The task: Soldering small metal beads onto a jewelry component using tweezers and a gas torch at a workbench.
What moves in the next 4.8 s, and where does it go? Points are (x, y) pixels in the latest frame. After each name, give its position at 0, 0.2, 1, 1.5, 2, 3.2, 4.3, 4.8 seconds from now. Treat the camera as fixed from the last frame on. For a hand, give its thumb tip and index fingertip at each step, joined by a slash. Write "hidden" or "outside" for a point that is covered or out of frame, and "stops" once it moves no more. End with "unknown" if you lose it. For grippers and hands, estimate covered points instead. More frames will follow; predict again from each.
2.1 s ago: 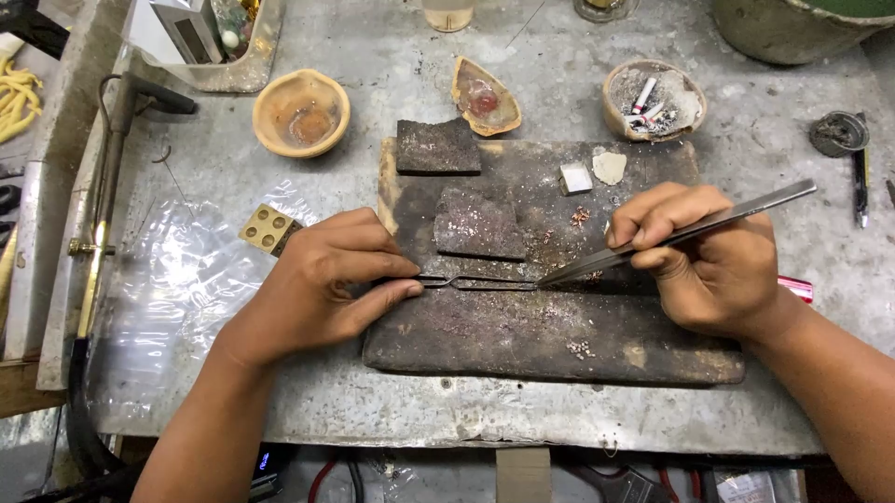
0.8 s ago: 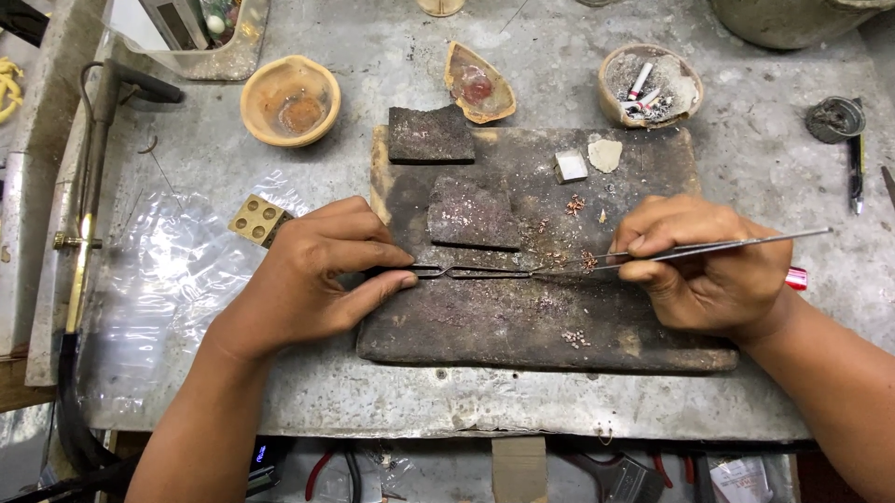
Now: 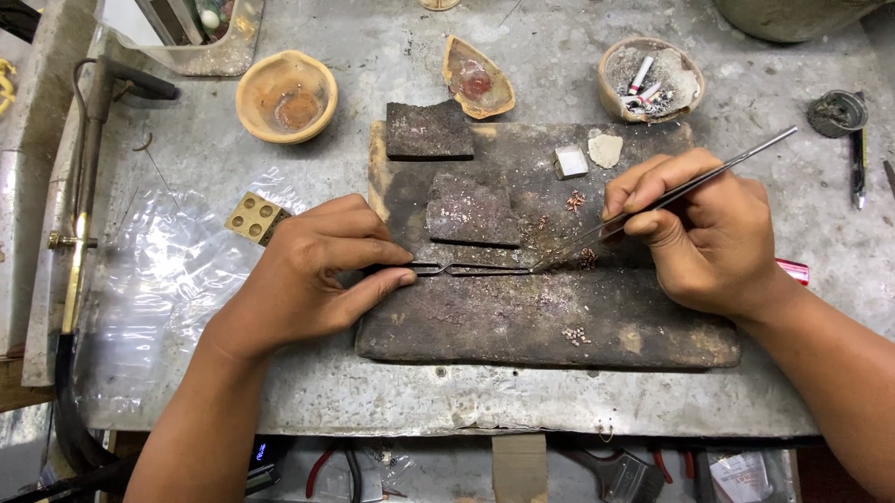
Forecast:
long steel tweezers: (666, 198) (665, 199) (668, 204) (668, 204) (677, 196) (860, 312) (642, 323) (815, 233)
brass gas torch with hose: (87, 184) (87, 184) (87, 184) (87, 184) (87, 184) outside (270, 212) (271, 223)
red lighter: (792, 271) (792, 271) (792, 271) (792, 271) (792, 271) (838, 282) (582, 265) (760, 223)
left hand: (417, 276)/(411, 264) (417, 278)/(411, 266) (417, 279)/(411, 266) (417, 277)/(412, 265) (414, 274)/(411, 261) outside (152, 225)/(174, 252) (135, 238)/(159, 269)
right hand: (634, 214)/(640, 202) (634, 215)/(638, 201) (633, 221)/(638, 205) (634, 220)/(639, 204) (645, 211)/(655, 191) (841, 309)/(840, 278) (591, 258)/(581, 238) (780, 231)/(770, 240)

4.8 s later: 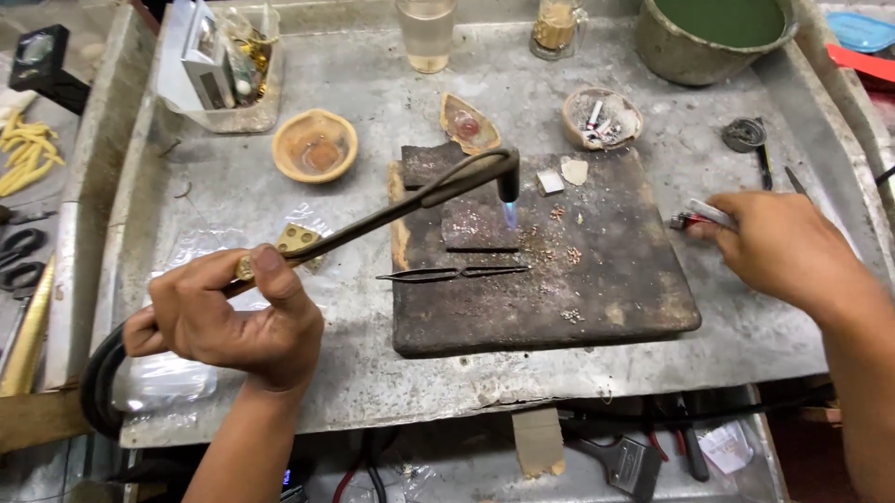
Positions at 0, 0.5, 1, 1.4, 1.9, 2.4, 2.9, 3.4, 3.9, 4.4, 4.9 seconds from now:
long steel tweezers: (734, 224) (661, 217) (652, 231) (648, 234) (643, 232) (649, 232) (647, 231) (652, 243) stops
brass gas torch with hose: (333, 240) (344, 243) (380, 289) (379, 285) (376, 276) (398, 292) (392, 289) (392, 288) (400, 300) (401, 296) (401, 289)
left hand: (249, 251)/(254, 278) (262, 254)/(264, 273) (312, 267)/(310, 290) (314, 264)/(308, 287) (315, 258)/(308, 282) (333, 275)/(326, 286) (327, 270)/(321, 284) (327, 268)/(322, 284) (330, 289)/(322, 293) (333, 286)/(325, 287) (334, 279)/(325, 280)
right hand: (710, 225)/(705, 233) (638, 240)/(652, 213) (620, 260)/(631, 240) (617, 260)/(631, 242) (615, 257)/(628, 240) (618, 258)/(627, 239) (614, 260)/(624, 239) (617, 268)/(635, 253) (620, 269)/(640, 249) (619, 270)/(639, 253) (627, 266)/(639, 245)

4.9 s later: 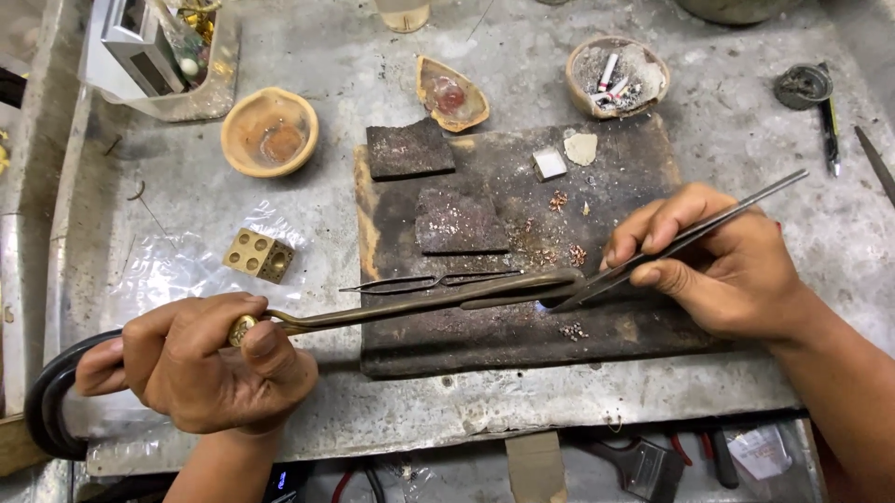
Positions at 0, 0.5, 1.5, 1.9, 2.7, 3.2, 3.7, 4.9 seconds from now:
long steel tweezers: (678, 242) (673, 243) (655, 229) (664, 225) (666, 229) (670, 230) (654, 234) (659, 239)
brass gas torch with hose: (352, 314) (355, 319) (344, 310) (347, 305) (347, 308) (335, 328) (361, 325) (348, 321)
left hand: (248, 320)/(253, 311) (241, 319)/(262, 316) (243, 311)/(253, 300) (245, 303)/(254, 295) (239, 309)/(250, 294) (228, 335)/(229, 314) (268, 322)/(276, 329) (246, 327)/(252, 322)
right hand: (638, 275)/(656, 250) (629, 280)/(646, 255) (622, 261)/(634, 232) (627, 259)/(647, 232) (626, 263)/(649, 234) (627, 270)/(644, 241) (623, 269)/(638, 234) (622, 276)/(637, 242)

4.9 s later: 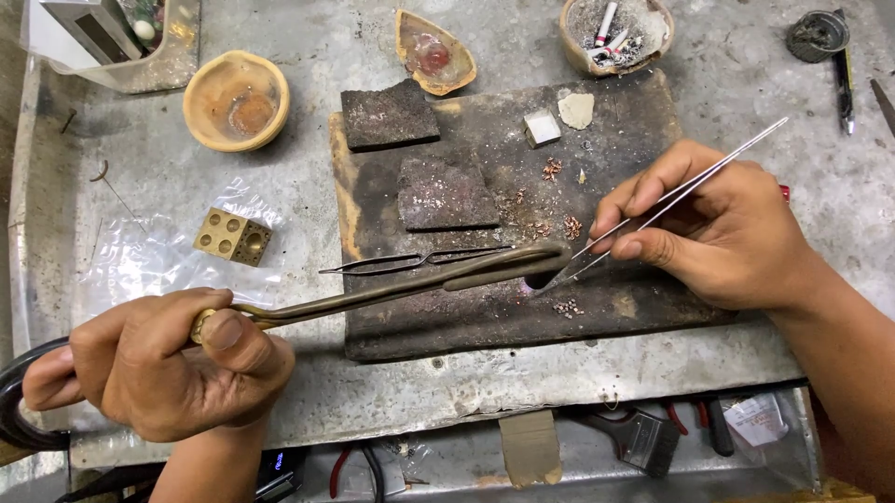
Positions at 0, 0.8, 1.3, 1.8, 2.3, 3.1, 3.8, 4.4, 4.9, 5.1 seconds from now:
long steel tweezers: (661, 207) (659, 206) (649, 202) (652, 203) (657, 199) (669, 189) (668, 192) (668, 193) (675, 191) (653, 138)
brass gas torch with hose: (327, 305) (321, 308) (325, 297) (331, 302) (292, 283) (342, 292) (321, 295) (321, 292) (295, 288) (230, 259)
left hand: (210, 317)/(222, 310) (203, 318)/(210, 303) (206, 296)/(224, 316) (258, 317)/(237, 321) (170, 291)/(187, 301) (214, 311)/(240, 294) (203, 313)/(211, 288) (201, 309)/(207, 284) (172, 314)/(186, 287) (87, 306)/(117, 283)
right hand: (621, 248)/(637, 211) (620, 246)/(637, 208) (616, 243)/(633, 205) (618, 240)/(639, 202) (622, 232)/(643, 201) (630, 224)/(656, 191) (631, 225)/(655, 193) (629, 226)/(655, 194) (635, 222)/(666, 191) (601, 168)/(636, 141)

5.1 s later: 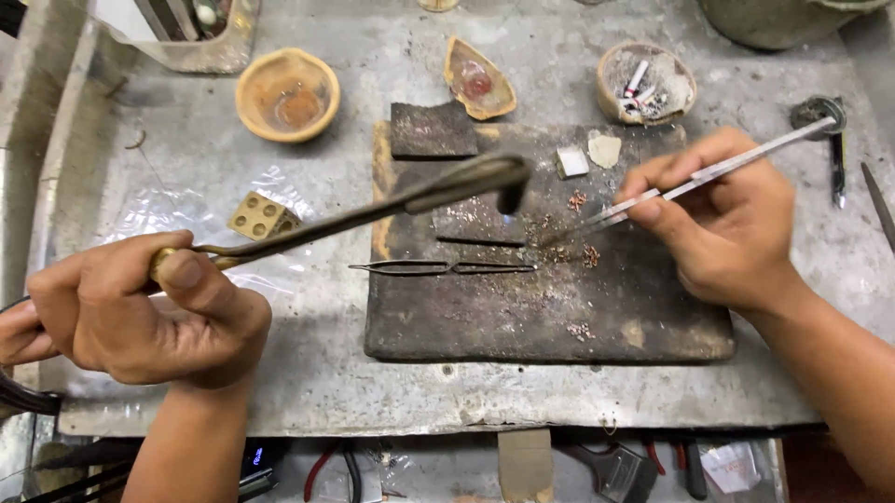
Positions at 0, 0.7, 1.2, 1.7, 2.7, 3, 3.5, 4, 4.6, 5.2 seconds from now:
long steel tweezers: (688, 183) (613, 149) (613, 149) (613, 148) (671, 180) stops
brass gas torch with hose: (291, 238) (290, 228) (290, 233) (286, 233) (348, 291) stops
left hand: (167, 260)/(180, 245) (185, 240)/(185, 237) (180, 245)/(182, 236) (182, 245)/(181, 236) (248, 311)/(230, 291) (249, 310)/(233, 290) (237, 301)/(227, 288) (240, 304)/(227, 285) (247, 304)/(229, 276) (249, 308)/(231, 280)
right hand: (636, 203)/(672, 183) (575, 178)/(607, 149) (572, 178)/(603, 147) (571, 175)/(604, 143) (625, 212)/(654, 183) (623, 216)/(652, 188) stops

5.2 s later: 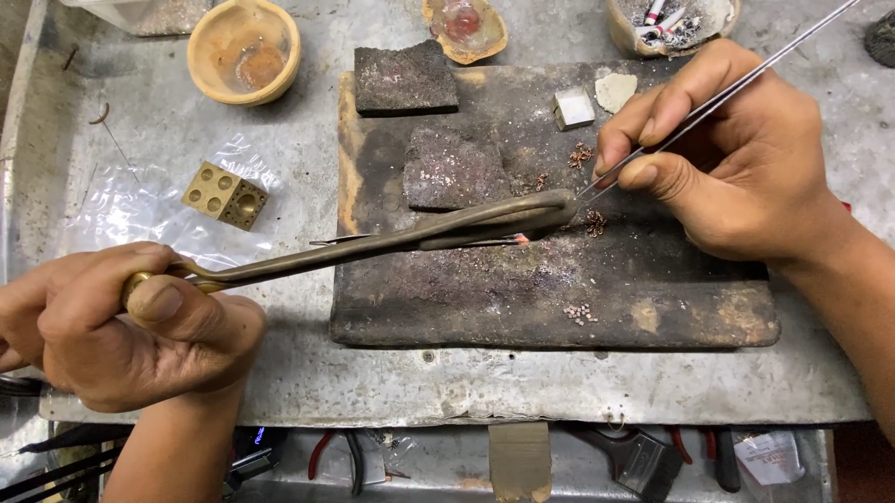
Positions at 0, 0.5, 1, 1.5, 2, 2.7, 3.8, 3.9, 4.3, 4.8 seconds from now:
brass gas torch with hose: (288, 264) (290, 261) (290, 260) (287, 247) (288, 241) (294, 247) stops
left hand: (149, 287)/(149, 254) (149, 285)/(149, 252) (155, 279)/(153, 252) (148, 269)/(153, 240) (149, 262)/(161, 239) (154, 263)/(169, 245) stops

